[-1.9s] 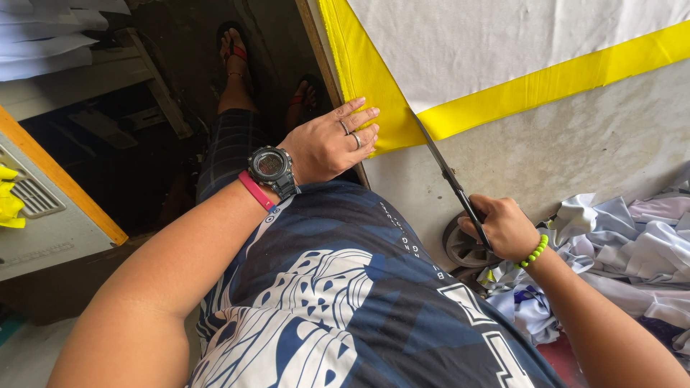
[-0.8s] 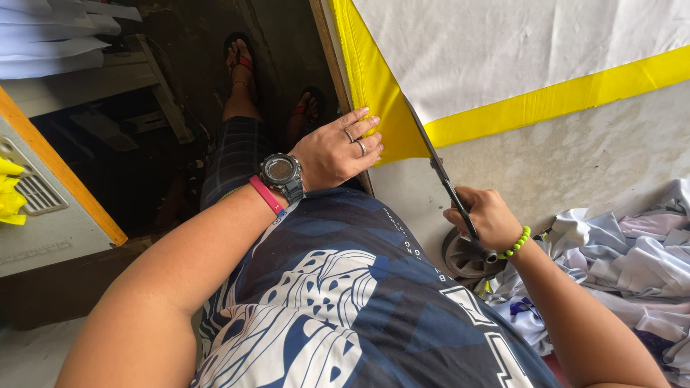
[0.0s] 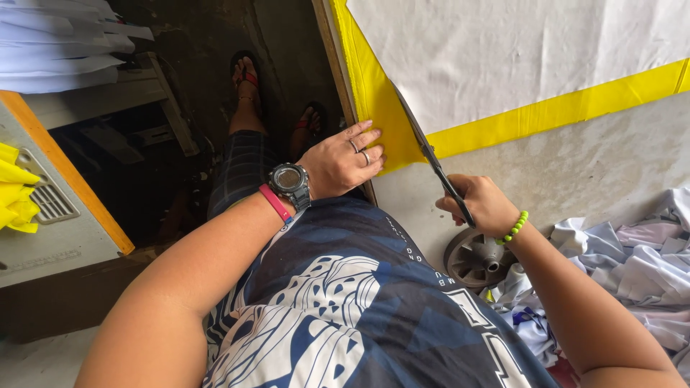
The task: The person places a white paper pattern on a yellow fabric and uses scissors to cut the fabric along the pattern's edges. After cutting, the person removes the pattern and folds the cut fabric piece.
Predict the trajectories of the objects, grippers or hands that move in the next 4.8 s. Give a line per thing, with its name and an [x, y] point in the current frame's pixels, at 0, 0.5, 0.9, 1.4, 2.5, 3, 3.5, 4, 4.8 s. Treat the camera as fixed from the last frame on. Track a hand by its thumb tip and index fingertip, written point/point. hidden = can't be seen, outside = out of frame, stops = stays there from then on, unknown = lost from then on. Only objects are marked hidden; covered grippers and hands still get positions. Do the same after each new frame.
black scissors: [430, 154] [420, 132] [411, 110] [397, 91] [384, 149] [335, 84] [334, 81] [340, 63] [354, 39]
curved yellow fabric strip: [383, 108] [376, 108] [375, 102] [370, 96] [305, 25] outside outside outside outside
left hand: [384, 163]/[377, 160] [386, 163]/[376, 162] [386, 162]/[376, 160] [382, 162]/[373, 161] [275, 47]/[281, 49] outside outside outside outside
right hand: [442, 204]/[450, 209] [430, 183]/[441, 190] [413, 159]/[424, 162] [401, 145]/[416, 150] [378, 202]/[378, 213] [297, 126]/[294, 141] [292, 120]/[295, 137] [306, 120]/[306, 137] [331, 99]/[331, 119]

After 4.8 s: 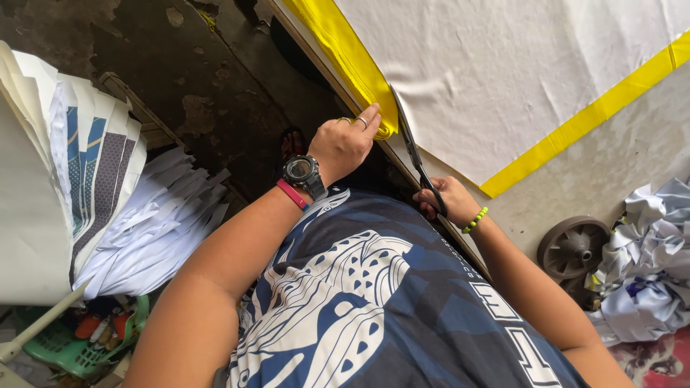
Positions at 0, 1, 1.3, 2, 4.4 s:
black scissors: [414, 153] [406, 115] [393, 90] [376, 62] outside
curved yellow fabric strip: [356, 73] [346, 58] [344, 58] [339, 51] [284, 204]
left hand: [368, 134]/[379, 116] [364, 135]/[376, 122] [362, 132]/[371, 126] [363, 128]/[371, 125] [256, 185]/[246, 172]
right hand: [415, 197]/[419, 209] [417, 160]/[427, 170] [408, 140]/[417, 153] [394, 113]/[405, 122] [413, 18]/[413, 13]

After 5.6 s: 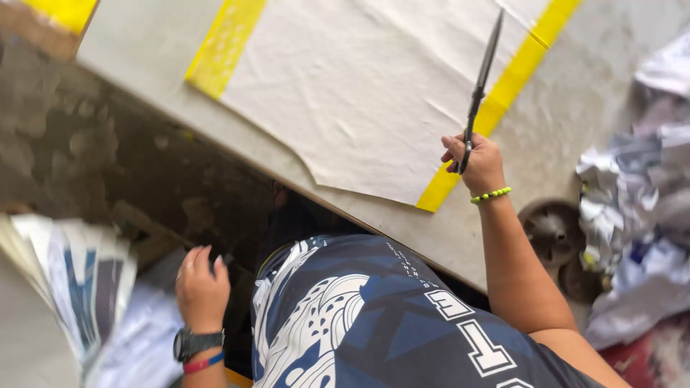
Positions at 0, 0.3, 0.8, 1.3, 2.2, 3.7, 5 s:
black scissors: [477, 99] [510, 180] [391, 272] [400, 240] [404, 233] [432, 187] [450, 156]
left hand: [215, 262]/[209, 248] [326, 137]/[332, 117] [387, 145]/[402, 111] [384, 149]/[400, 116] stops
right hand: [446, 139]/[450, 148] [473, 202]/[473, 214] [364, 311]/[364, 318] [369, 271]/[368, 279] [373, 261]/[372, 271] [401, 214]/[397, 226] [415, 183]/[412, 198]

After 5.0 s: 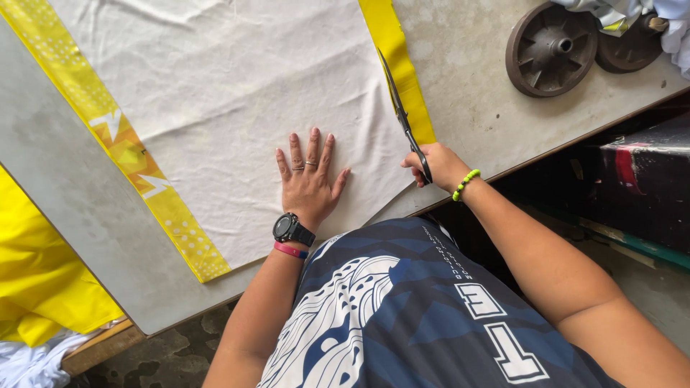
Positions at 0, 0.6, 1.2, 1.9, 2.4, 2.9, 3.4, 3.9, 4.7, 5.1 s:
black scissors: [402, 116] [392, 96] [385, 75] [376, 44] [367, 25] outside outside outside outside outside
right hand: [403, 162]/[413, 173] [393, 140]/[402, 152] [387, 120]/[397, 131] [376, 89]/[387, 103] [368, 72]/[379, 83] [358, 48]/[370, 58] [343, 24]/[358, 36] outside/[352, 12] outside outside

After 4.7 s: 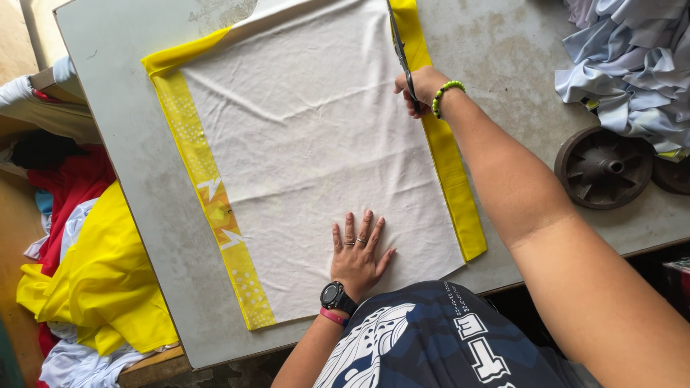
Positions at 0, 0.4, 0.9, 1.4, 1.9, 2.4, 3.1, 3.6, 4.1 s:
black scissors: [400, 52] [398, 39] [395, 29] [395, 27] [489, 79] [507, 112] stops
straight yellow fabric strip: [442, 145] [442, 145] [442, 145] [442, 145] [442, 145] [442, 145] outside outside outside
left hand: [395, 250]/[383, 218] [395, 250]/[383, 218] [396, 250]/[384, 219] [396, 253]/[384, 221] [392, 258]/[379, 225] [406, 276]/[398, 249] [397, 384]/[374, 359] outside outside
right hand: [398, 91]/[404, 95] [391, 74]/[404, 85] [394, 70]/[401, 71] [389, 62]/[400, 65] [473, 122]/[490, 139] [454, 166]/[455, 130] outside outside [463, 363]/[452, 349]

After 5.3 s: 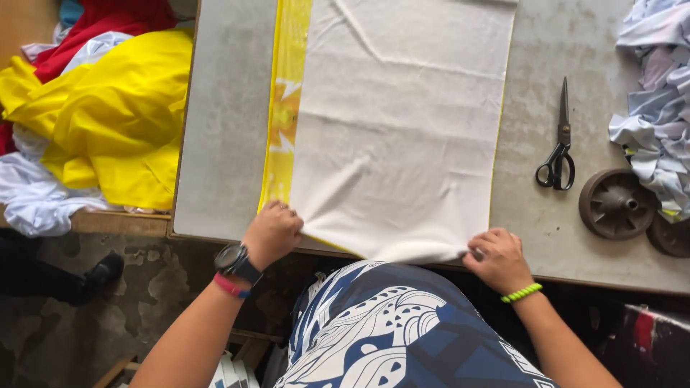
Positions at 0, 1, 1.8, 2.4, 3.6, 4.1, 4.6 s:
white pattern sheet: [399, 119] [435, 92] [386, 117] [385, 115] [344, 67] [332, 62] [327, 59]
large yellow fabric piece: [282, 113] [361, 142] [289, 116] [291, 117] [325, 116] [308, 109] [303, 103]
left hand: [298, 232]/[295, 228] [335, 148]/[329, 119] [293, 133]/[267, 107] [338, 165]/[317, 137] [354, 164]/[351, 162] stops
right hand: [468, 253]/[471, 252] [415, 240]/[427, 215] [499, 239]/[494, 233] [467, 222]/[466, 216] [431, 192]/[438, 187] [401, 182]/[399, 172] [398, 181]/[394, 178]

